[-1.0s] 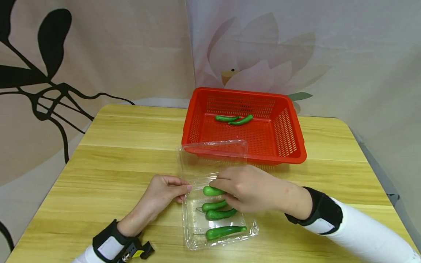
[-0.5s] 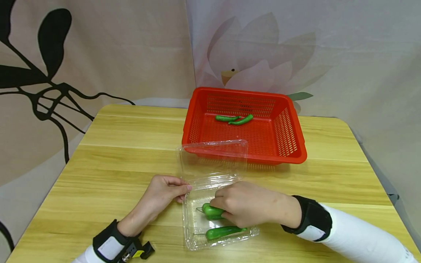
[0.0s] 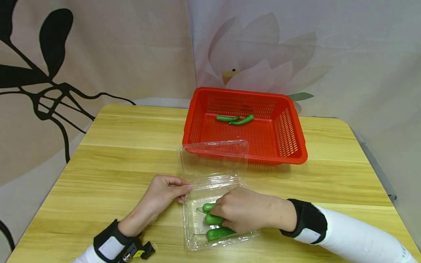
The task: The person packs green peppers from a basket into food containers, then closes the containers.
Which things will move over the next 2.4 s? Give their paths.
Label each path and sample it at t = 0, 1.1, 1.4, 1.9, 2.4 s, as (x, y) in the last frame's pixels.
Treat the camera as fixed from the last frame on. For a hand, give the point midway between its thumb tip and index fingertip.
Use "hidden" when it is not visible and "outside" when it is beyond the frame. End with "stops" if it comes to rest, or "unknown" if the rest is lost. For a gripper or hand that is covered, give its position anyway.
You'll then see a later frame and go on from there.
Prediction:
right hand: (219, 223) (211, 206) (214, 187) (220, 146) (223, 119)

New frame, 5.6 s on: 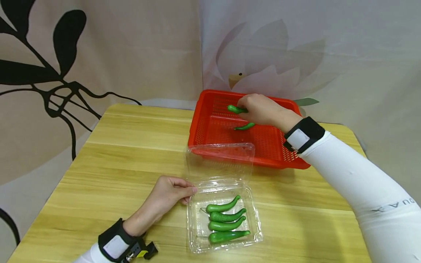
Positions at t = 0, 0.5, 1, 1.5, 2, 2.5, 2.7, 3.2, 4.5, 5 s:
green pepper: (237, 110) (238, 108) (241, 115) (230, 159) (226, 181) (221, 200) (219, 202) (219, 206) (225, 206) (225, 206)
right hand: (238, 116) (237, 115) (238, 122) (230, 164) (224, 186) (220, 203) (220, 207) (223, 209) (220, 202) (220, 171)

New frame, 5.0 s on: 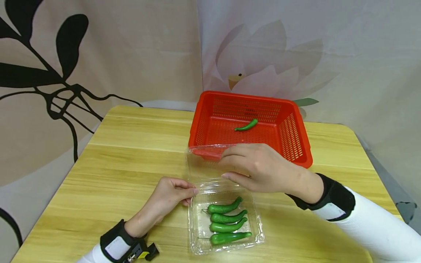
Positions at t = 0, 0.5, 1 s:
right hand: (219, 174) (225, 120) (230, 107)

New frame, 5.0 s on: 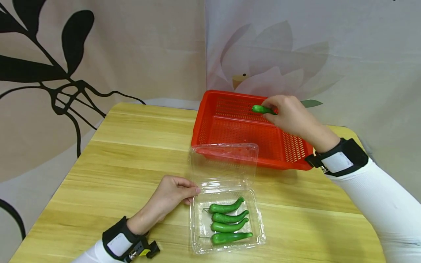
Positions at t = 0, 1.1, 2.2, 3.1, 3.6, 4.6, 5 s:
green pepper: (264, 110) (264, 137) (234, 202) (228, 224) (229, 228) (244, 229) (244, 229)
right hand: (260, 114) (256, 141) (231, 206) (229, 227) (229, 226) (250, 191) (268, 159)

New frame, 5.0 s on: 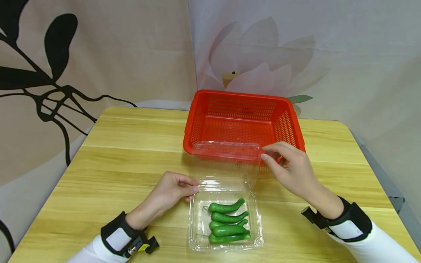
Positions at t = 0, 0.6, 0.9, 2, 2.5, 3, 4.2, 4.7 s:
clear plastic clamshell container: (226, 203) (230, 200) (231, 199) (234, 200) (238, 202) stops
left hand: (196, 187) (201, 183) (203, 181) (204, 177) (203, 176) (200, 180) (204, 214) (206, 216)
right hand: (259, 156) (262, 149) (265, 151) (276, 177) (279, 195) (276, 218) (271, 229) (271, 223)

